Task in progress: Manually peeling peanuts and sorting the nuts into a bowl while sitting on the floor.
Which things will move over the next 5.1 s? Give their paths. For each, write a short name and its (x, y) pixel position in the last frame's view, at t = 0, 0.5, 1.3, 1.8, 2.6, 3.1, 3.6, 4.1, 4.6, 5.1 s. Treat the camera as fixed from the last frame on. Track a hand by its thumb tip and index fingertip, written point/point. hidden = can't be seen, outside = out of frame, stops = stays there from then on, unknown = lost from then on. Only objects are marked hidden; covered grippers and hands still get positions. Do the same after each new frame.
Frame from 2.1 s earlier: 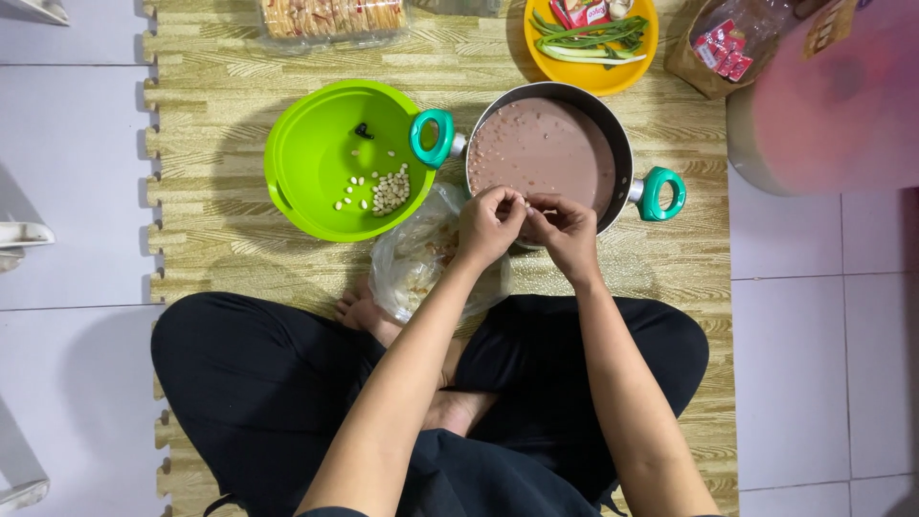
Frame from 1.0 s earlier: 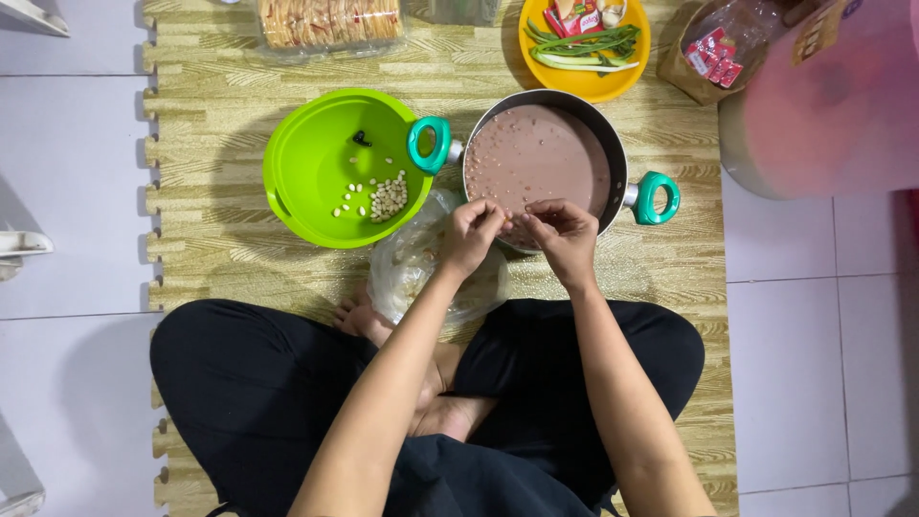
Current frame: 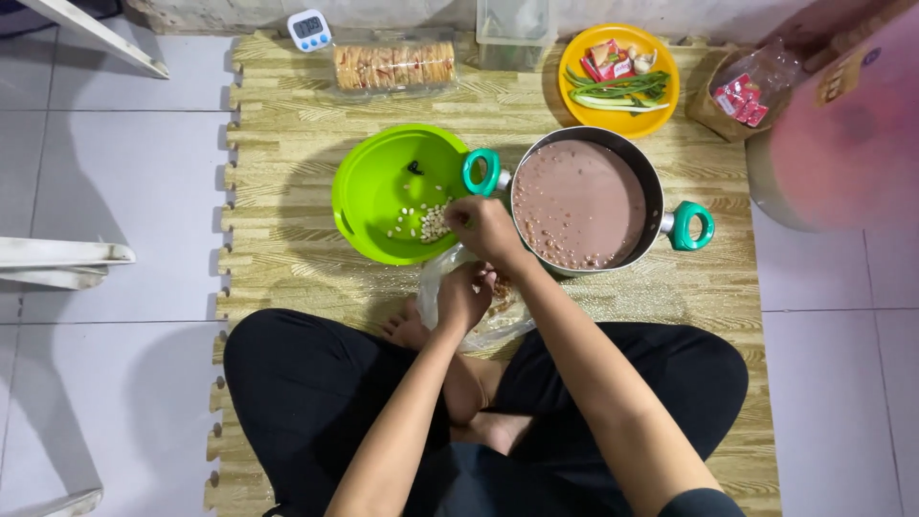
left hand: (489, 277)/(486, 267) (534, 247)/(543, 231) (562, 242)/(557, 231) (557, 232)/(555, 233) stops
right hand: (447, 224)/(446, 218) (586, 241)/(569, 221) (559, 237)/(561, 220) (551, 244)/(556, 223) (557, 237)/(558, 225) stops

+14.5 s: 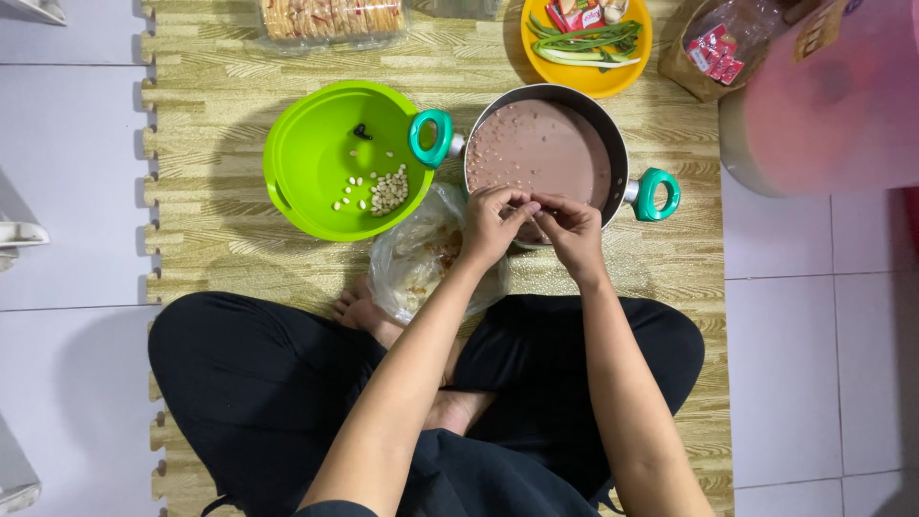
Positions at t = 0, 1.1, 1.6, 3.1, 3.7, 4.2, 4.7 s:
left hand: (540, 205)/(533, 206) (532, 198)/(532, 204) (533, 198)/(533, 203) (530, 196)/(533, 205) (525, 189)/(534, 200) (532, 196)/(533, 201) (526, 197)/(530, 201)
right hand: (531, 215)/(532, 197) (537, 207)/(539, 197) (532, 209)/(540, 198) (535, 204)/(537, 195) (551, 194)/(547, 188) (539, 200)/(537, 191) (528, 208)/(531, 192)

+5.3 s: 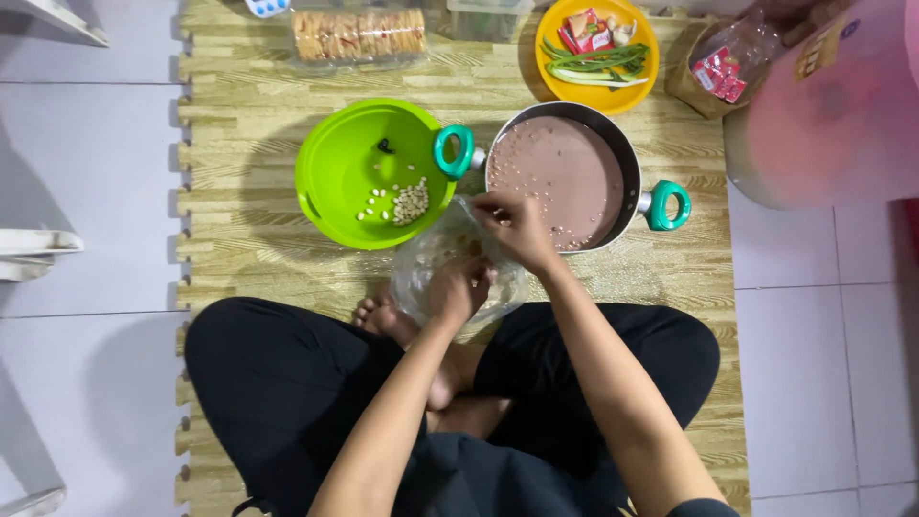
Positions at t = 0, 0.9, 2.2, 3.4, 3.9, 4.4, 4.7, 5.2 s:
left hand: (490, 273)/(488, 271) (492, 258)/(488, 256) (534, 220)/(526, 204) (535, 219)/(532, 216) stops
right hand: (474, 213)/(471, 202) (496, 187)/(490, 180) (528, 222)/(524, 203) (537, 222)/(538, 207) (533, 224)/(537, 214) (531, 226)/(534, 217) stops

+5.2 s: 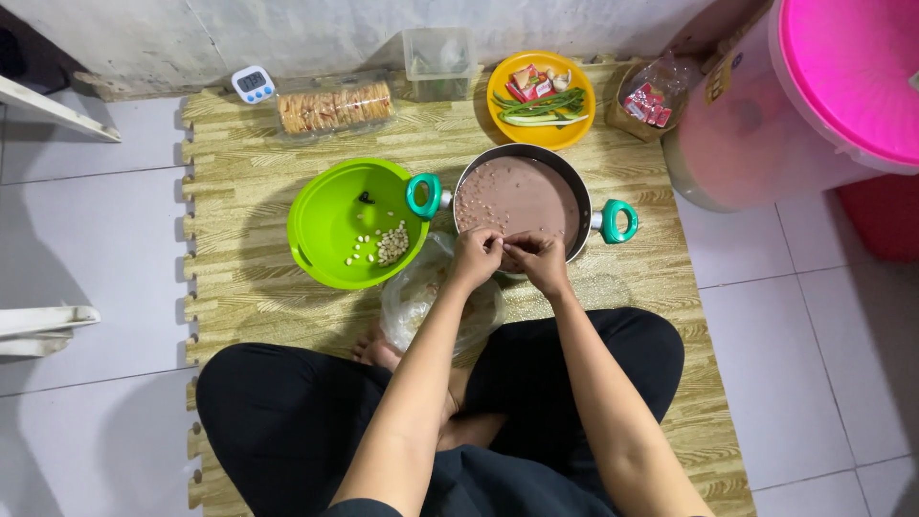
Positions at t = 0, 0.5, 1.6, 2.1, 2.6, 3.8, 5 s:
left hand: (501, 242)/(505, 241) (499, 240)/(504, 239) (500, 238)/(505, 238) (498, 238)/(503, 236) (498, 248)/(501, 222) (501, 242)/(501, 236) (501, 245)/(502, 240)
right hand: (503, 250)/(505, 239) (505, 247)/(507, 238) (501, 246)/(503, 237) (505, 236)/(503, 231) (515, 251)/(520, 229) (501, 249)/(500, 226) (502, 247)/(503, 233)

